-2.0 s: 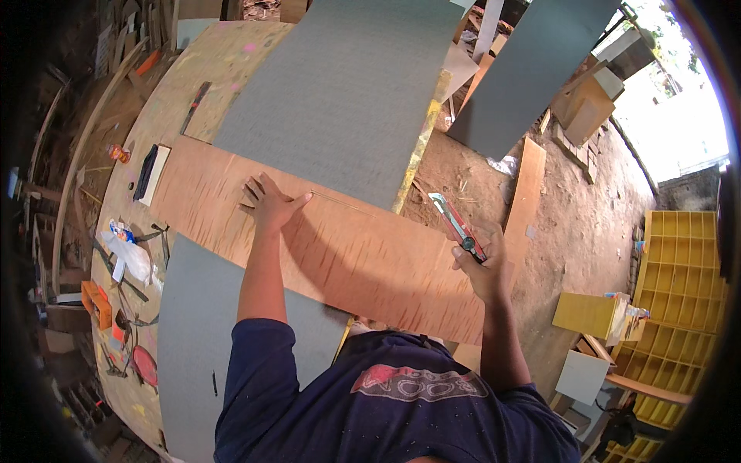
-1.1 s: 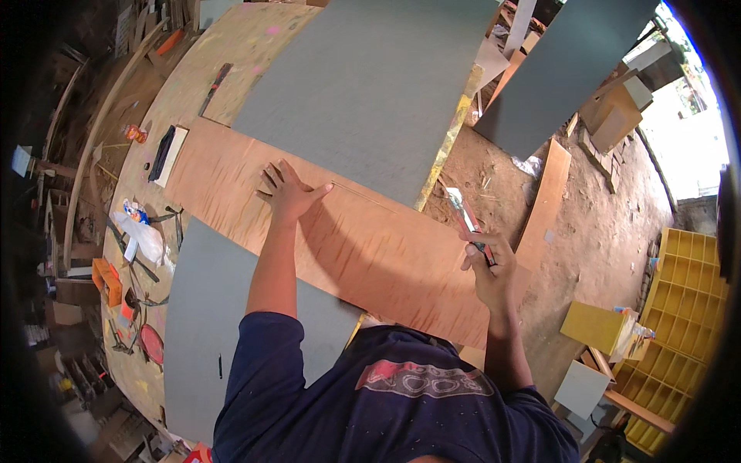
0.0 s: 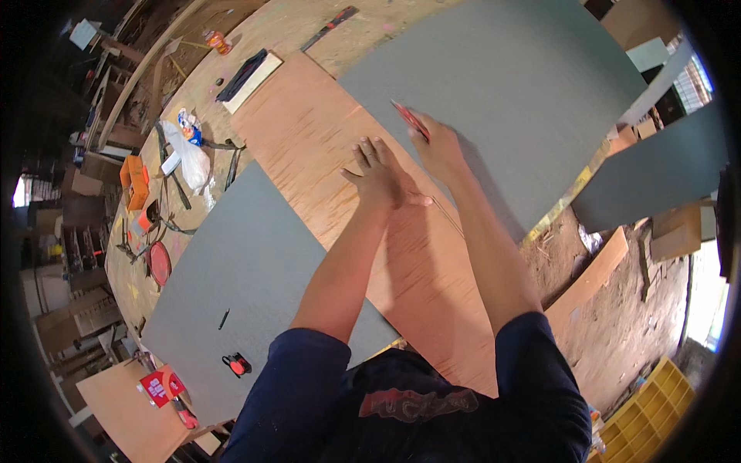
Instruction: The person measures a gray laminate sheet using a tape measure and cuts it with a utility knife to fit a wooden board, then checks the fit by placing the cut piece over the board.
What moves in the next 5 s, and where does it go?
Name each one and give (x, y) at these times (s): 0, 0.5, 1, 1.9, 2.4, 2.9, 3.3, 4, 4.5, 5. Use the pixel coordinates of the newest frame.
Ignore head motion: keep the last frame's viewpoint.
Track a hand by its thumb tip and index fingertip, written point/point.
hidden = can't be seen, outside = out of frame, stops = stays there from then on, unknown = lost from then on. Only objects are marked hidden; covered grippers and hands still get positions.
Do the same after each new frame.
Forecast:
red utility knife: (411, 119) (353, 86) (355, 86) (353, 87) (448, 134) (573, 209) (570, 233) (564, 243) (571, 258) (548, 213)
squarish gray laminate sheet: (498, 104) (498, 104) (498, 104) (498, 104) (498, 104) (506, 116) (514, 125) (511, 136) (517, 146) (493, 129)
left hand: (424, 204)/(372, 141) (401, 181)/(377, 140) (361, 147)/(331, 102) unknown
right hand: (413, 129)/(413, 112) (352, 92)/(355, 85) (357, 102)/(362, 86) (359, 96)/(361, 86) (439, 140)/(453, 142) (543, 198)/(570, 217) (545, 223)/(570, 223) (546, 227)/(562, 233) (551, 245)/(568, 243) (537, 210)/(548, 225)

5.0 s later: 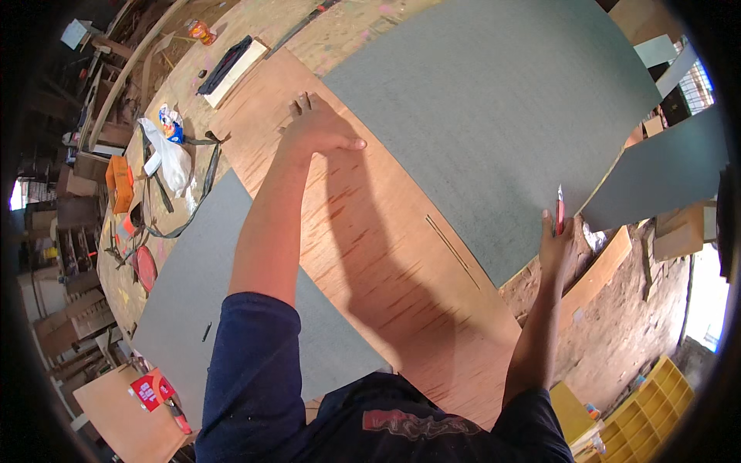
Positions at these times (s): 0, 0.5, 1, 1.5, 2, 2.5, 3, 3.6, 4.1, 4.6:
red utility knife: (559, 214) (432, 104) (351, 34) (335, 83) (328, 86) (350, 108) (399, 156) (414, 174) (426, 189) (475, 253)
squarish gray laminate sheet: (498, 122) (503, 105) stops
left hand: (359, 149)/(323, 102) (359, 148)/(306, 96) (366, 152)/(312, 97) (364, 152)/(317, 93) (362, 149)/(315, 92) (335, 127)/(318, 94) (357, 140)/(314, 91) (381, 163)/(367, 141) (405, 178)/(371, 135) (416, 198)/(383, 152)
right hand: (547, 212)/(559, 228) (411, 122)/(433, 109) (346, 45)/(365, 43) (342, 91)/(345, 87) (336, 100)/(337, 90) (360, 120)/(360, 111) (414, 178)/(408, 160) (428, 195)/(423, 178) (438, 203)/(435, 195) (485, 274)/(484, 247)

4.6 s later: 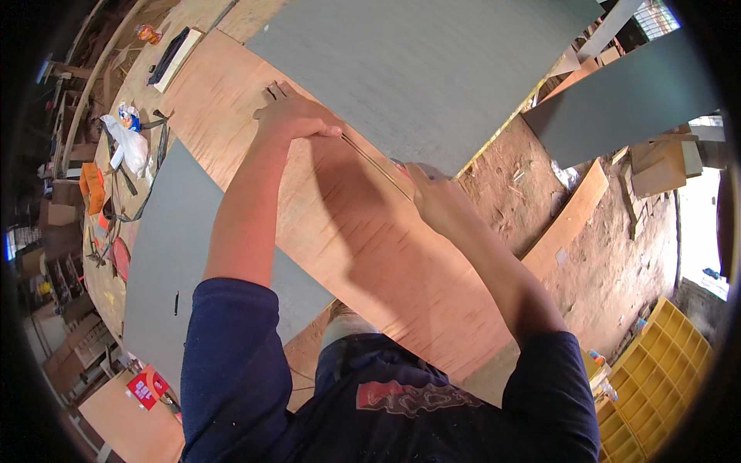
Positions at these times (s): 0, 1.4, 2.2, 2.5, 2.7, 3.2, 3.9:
red utility knife: (403, 169) (258, 43) (270, 62) (303, 88) (342, 116) (415, 182) (297, 58)
left hand: (336, 128)/(303, 97) (332, 122)/(284, 88) (334, 122)/(289, 86) (335, 140)/(283, 88) (335, 135)/(282, 86) (331, 136)/(282, 83) (334, 134)/(286, 91)
right hand: (419, 190)/(412, 162) (262, 47)/(265, 43) (279, 72)/(277, 59) (309, 109)/(309, 90) (354, 133)/(345, 114) (429, 194)/(419, 171) (305, 64)/(302, 54)

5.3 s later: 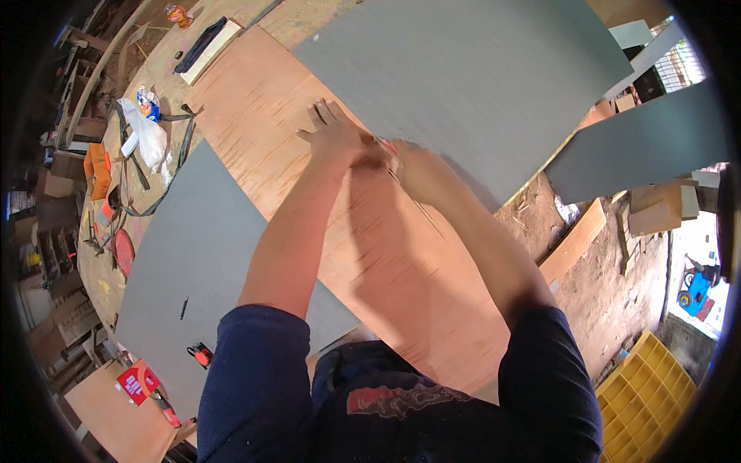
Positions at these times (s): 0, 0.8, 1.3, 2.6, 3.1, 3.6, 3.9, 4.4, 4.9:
red utility knife: (389, 148) (506, 294) (328, 57) (344, 98) (424, 188) (472, 248) (472, 251) (482, 264) (468, 249)
right hand: (401, 165)/(395, 146) (515, 290)/(507, 274) (333, 69)/(333, 60) (352, 112)/(355, 99) (434, 202)/(431, 183) (482, 265)/(479, 242) (480, 270)/(479, 248) (490, 280)/(486, 255) (477, 264)/(473, 244)

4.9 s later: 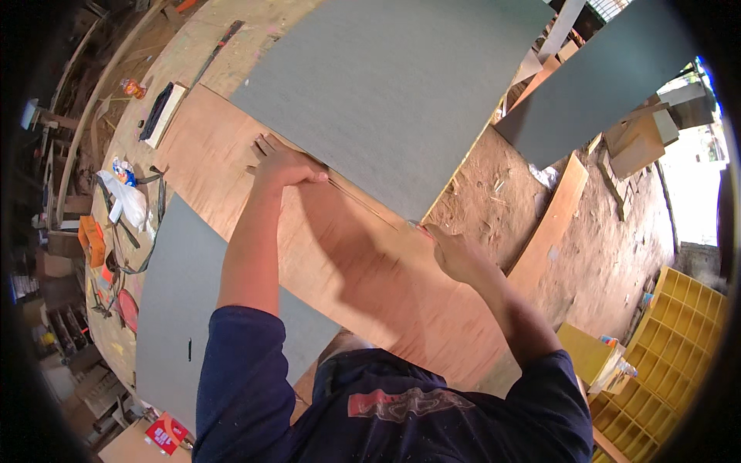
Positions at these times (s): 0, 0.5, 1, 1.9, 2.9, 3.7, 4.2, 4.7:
red utility knife: (426, 233) (491, 220) (470, 165) (489, 105) (541, 37) outside hidden hidden
squarish gray laminate sheet: (388, 93) (388, 93) (346, 28) (380, 62) outside (64, 71) (33, 237) hidden
left hand: (322, 180)/(265, 137) (309, 177)/(263, 142) (327, 176)/(271, 135) (306, 177)/(261, 144) (328, 176)/(269, 138) (323, 174)/(269, 131) (325, 173)/(273, 127) (168, 209)/(171, 191)
right hand: (439, 244)/(430, 226) (493, 234)/(495, 216) (459, 165)/(462, 165) (474, 105)/(486, 104) (500, 27)/(514, 14) unknown

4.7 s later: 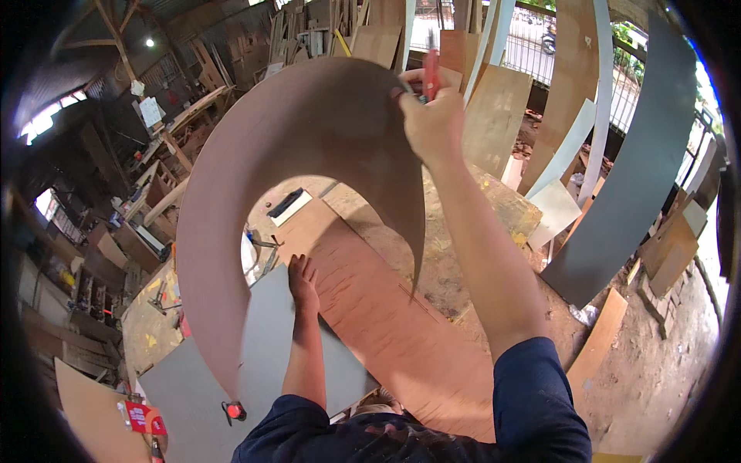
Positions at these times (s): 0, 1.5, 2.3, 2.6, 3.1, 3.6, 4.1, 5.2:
red utility knife: (432, 74) (525, 276) (412, 308) (394, 361) (459, 333) (459, 269) (421, 295) (407, 291)
long plywood board: (382, 318) (382, 318) (379, 310) (374, 320) (403, 298) (395, 262) (398, 263) (416, 234)
squarish gray laminate sheet: (295, 122) (451, 232) (347, 202) stops
long gray laminate sheet: (261, 365) (261, 365) (254, 385) (248, 381) (257, 370) (272, 374) stops
red and black tape measure: (235, 411) (235, 411) (235, 411) (235, 411) (235, 411) (235, 411) (252, 408) (403, 328)
left hand: (295, 262)/(295, 255) (380, 268)/(382, 246) (292, 284)/(277, 279) (298, 404)/(288, 398) (312, 415)/(302, 414) (247, 381)/(231, 375) (259, 404)/(249, 406) (392, 330)/(392, 329)
right hand: (398, 94)/(403, 87) (517, 267)/(515, 266) (403, 315)/(410, 301) (392, 384)/(395, 351) (463, 342)/(460, 328) (462, 279)/(460, 267) (425, 300)/(426, 279) (419, 300)/(400, 282)

